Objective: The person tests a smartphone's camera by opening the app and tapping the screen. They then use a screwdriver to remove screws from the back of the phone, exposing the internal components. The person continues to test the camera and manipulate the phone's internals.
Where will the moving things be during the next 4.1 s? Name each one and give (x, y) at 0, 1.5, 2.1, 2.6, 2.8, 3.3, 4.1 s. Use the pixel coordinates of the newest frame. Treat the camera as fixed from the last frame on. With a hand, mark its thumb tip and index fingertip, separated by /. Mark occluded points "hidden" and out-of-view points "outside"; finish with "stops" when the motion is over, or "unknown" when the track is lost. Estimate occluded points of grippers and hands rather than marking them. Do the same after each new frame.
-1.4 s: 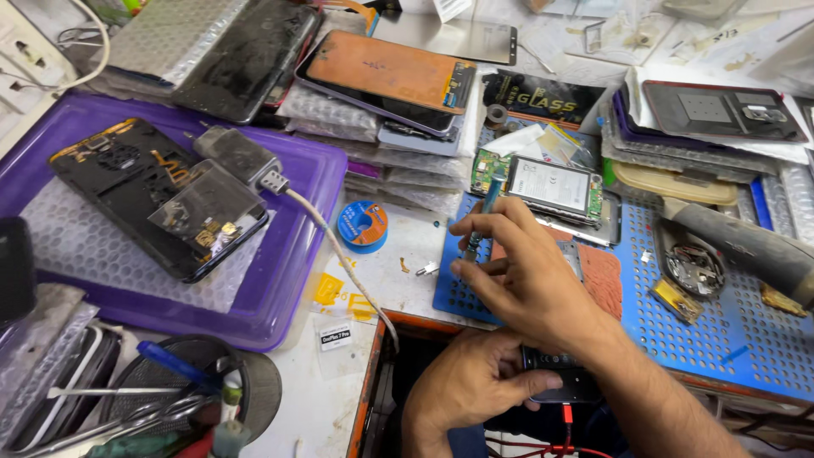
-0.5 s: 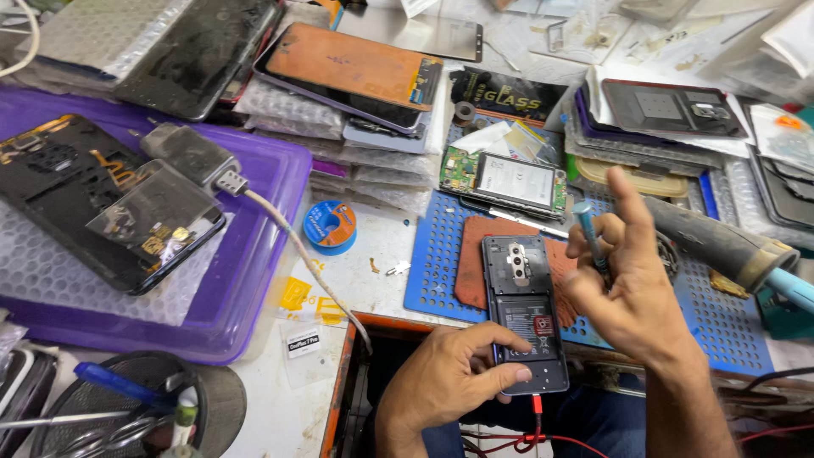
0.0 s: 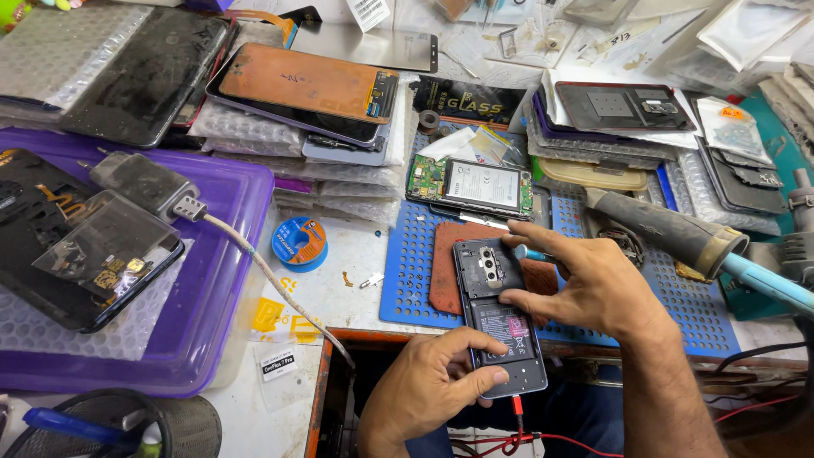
black smartphone with open back: (500, 318) (500, 316) (512, 335) (536, 408) (517, 431) (518, 444) outside
light blue screwdriver: (534, 256) (523, 214) (594, 361) (592, 422) (575, 442) outside outside
black motherboard cover plate: (487, 268) (491, 189) (495, 202) stops
left hand: (502, 378)/(501, 356) (503, 376)/(503, 354) (506, 391)/(506, 363) outside/(486, 357) (559, 433)/(508, 361) (554, 428)/(520, 374) (530, 431)/(518, 377)
right hand: (506, 297)/(507, 219) (518, 219)/(513, 199) (562, 362)/(556, 339) (544, 437)/(540, 396) outside/(528, 417) outside/(529, 431) outside

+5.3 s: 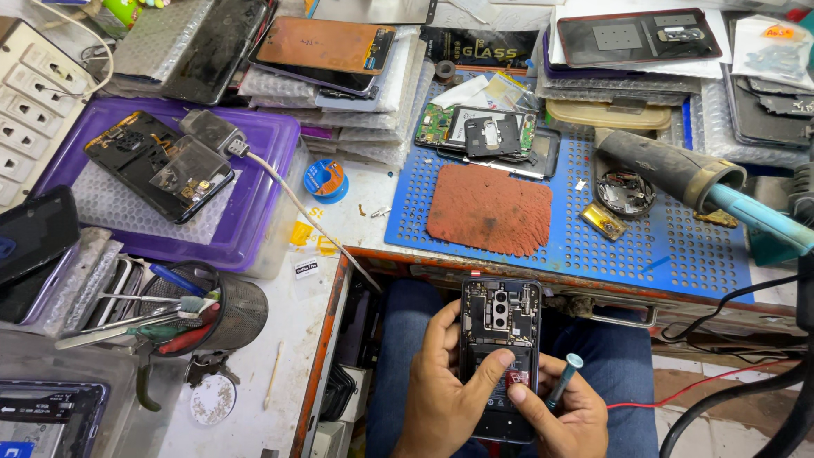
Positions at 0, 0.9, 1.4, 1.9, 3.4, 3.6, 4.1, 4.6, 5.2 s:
black smartphone with open back: (500, 359) (507, 386) (506, 389) (508, 388) (518, 390) stops
light blue screwdriver: (563, 379) (592, 349) (588, 354) (590, 356) (590, 332) (587, 327) (579, 330) (576, 342) (577, 343)
left hand: (507, 352)/(468, 301) (529, 365)/(484, 311) (528, 358)/(487, 311) (528, 366)/(489, 313) (535, 384)/(496, 318) (537, 388)/(498, 321) (529, 374)/(493, 318) stops
right hand: (516, 389)/(523, 354) (550, 363)/(545, 337) (550, 367)/(543, 343) (552, 370)/(548, 346) (559, 351)/(552, 337) (559, 349)/(553, 341) (553, 349)/(545, 336) (549, 372)/(537, 340) (547, 376)/(541, 343)

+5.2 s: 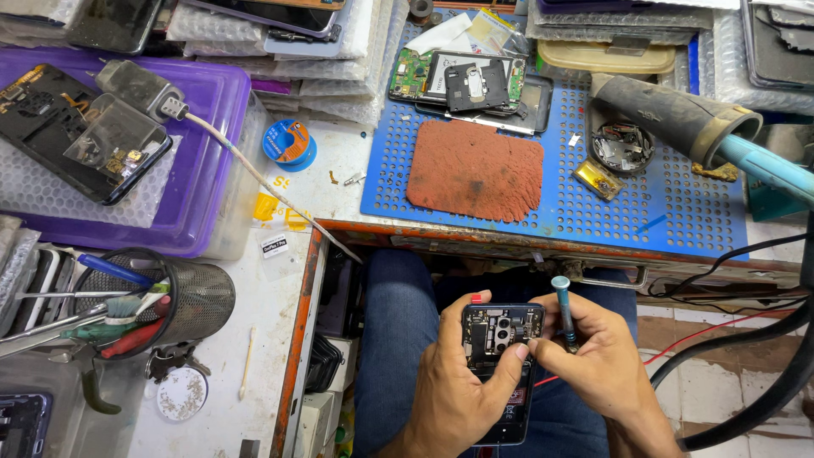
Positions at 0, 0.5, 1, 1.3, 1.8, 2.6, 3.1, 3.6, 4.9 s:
black smartphone with open back: (502, 366) (504, 364) (505, 364) (505, 318) (501, 310) (499, 309) (498, 309) (474, 304) (464, 317)
light blue screwdriver: (565, 310) (567, 309) (571, 306) (594, 293) (593, 304) (587, 316) (587, 319) (610, 325) (523, 427)
left hand: (520, 349)/(483, 292) (522, 354)/(483, 291) (522, 354)/(483, 290) (546, 366)/(488, 297) (542, 344)/(540, 313) (522, 341)/(541, 318) (527, 342)/(542, 317) (480, 339)/(478, 295) (410, 310)/(448, 252)
right hand: (533, 345)/(528, 312) (542, 333)/(532, 309) (542, 332)/(536, 311) (556, 311)/(552, 291) (565, 319)/(553, 296) (558, 336)/(549, 309) (558, 338)/(550, 311) (568, 336)/(566, 303) (512, 403)/(485, 360)

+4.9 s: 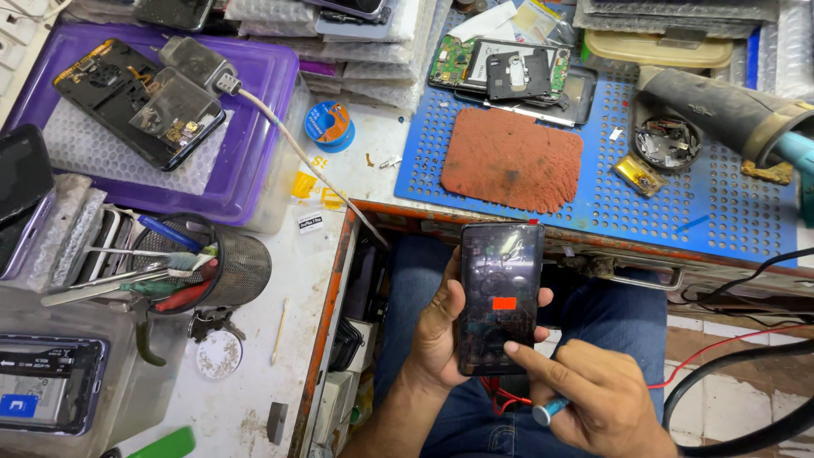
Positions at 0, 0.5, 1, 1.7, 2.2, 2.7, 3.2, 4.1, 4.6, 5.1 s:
black smartphone with open back: (499, 299) (491, 291) (525, 176) (516, 143) (514, 153) stops
light blue screwdriver: (551, 410) (552, 428) (566, 339) (568, 287) (546, 295) (550, 312) (551, 313) (550, 316) (539, 294) (508, 299)
left hand: (447, 288)/(485, 235) (437, 276)/(480, 228) (459, 165)/(544, 137) (452, 122)/(527, 85) (452, 132)/(533, 98) (457, 132)/(519, 89) (459, 131)/(532, 102) stops
right hand: (540, 387)/(517, 342) (545, 403)/(512, 363) (564, 326)/(533, 279) (568, 272)/(542, 224) (542, 280)/(520, 233) (547, 280)/(523, 247) (544, 275)/(526, 245) (543, 280)/(523, 248) (534, 270)/(519, 225) (506, 275)/(483, 225)

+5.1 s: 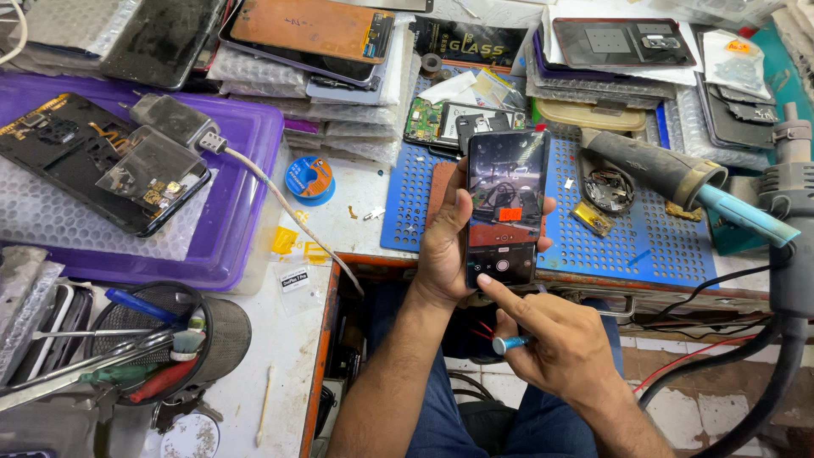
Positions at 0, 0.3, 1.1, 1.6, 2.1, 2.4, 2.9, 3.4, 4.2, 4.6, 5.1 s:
black smartphone with open back: (505, 210) (505, 210) (505, 209) (505, 209) (538, 233) (610, 265) (594, 269) stops
light blue screwdriver: (511, 343) (521, 350) (520, 354) (519, 355) (558, 385) (782, 388) (758, 314) (744, 296) (743, 296) (736, 295) (734, 292)
left hand: (456, 189)/(512, 165) (457, 190)/(512, 165) (456, 192)/(513, 166) (457, 191)/(513, 165) (527, 245)/(526, 191) (636, 318)/(678, 303) (633, 320)/(644, 289) (631, 323)/(630, 288) (626, 317)/(641, 291) stops
right hand: (502, 319)/(482, 275) (510, 324)/(490, 284) (513, 333)/(490, 289) (508, 332)/(489, 290) (539, 333)/(533, 307) (707, 347)/(748, 312) (685, 297)/(693, 272) (677, 290)/(678, 272) (671, 286)/(668, 278) stops

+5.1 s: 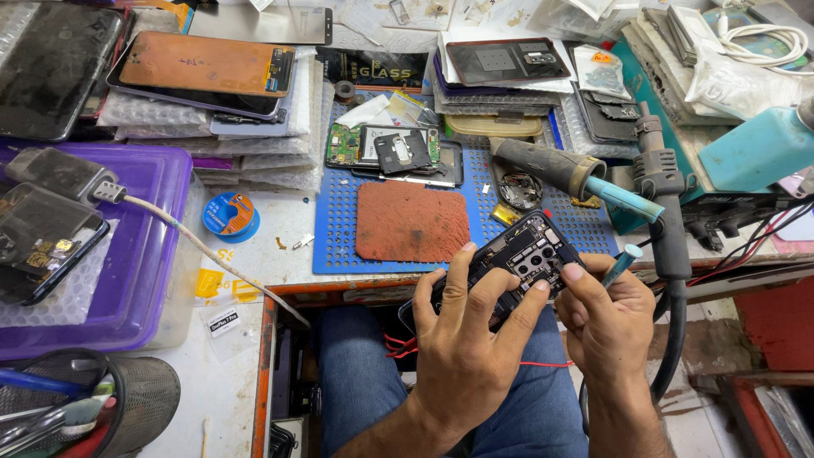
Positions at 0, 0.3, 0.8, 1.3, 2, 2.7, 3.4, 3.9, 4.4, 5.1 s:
black smartphone with open back: (506, 271) (507, 271) (503, 268) (499, 267) (492, 266) (473, 272) (454, 270) (443, 266) (428, 255) (426, 257)
light blue screwdriver: (619, 267) (620, 268) (616, 274) (608, 272) (574, 272) (576, 284) (521, 357) (515, 360) (509, 367) (491, 381)
left hand: (533, 309)/(541, 284) (532, 308)/(541, 285) (531, 307)/(536, 283) (529, 306)/(534, 281) (522, 304)/(526, 276) (439, 264)/(451, 223) (407, 250)/(437, 211) (393, 249)/(437, 206) (373, 241)/(425, 198) (372, 243)/(409, 198)
right hand: (574, 271)/(571, 264) (573, 273)/(571, 264) (579, 288)/(567, 261) (567, 287)/(562, 261) (537, 292)/(532, 265) (543, 302)/(537, 271) (494, 330)/(491, 296) (481, 351)/(491, 333) (470, 358)/(478, 336) (456, 368)/(461, 340)

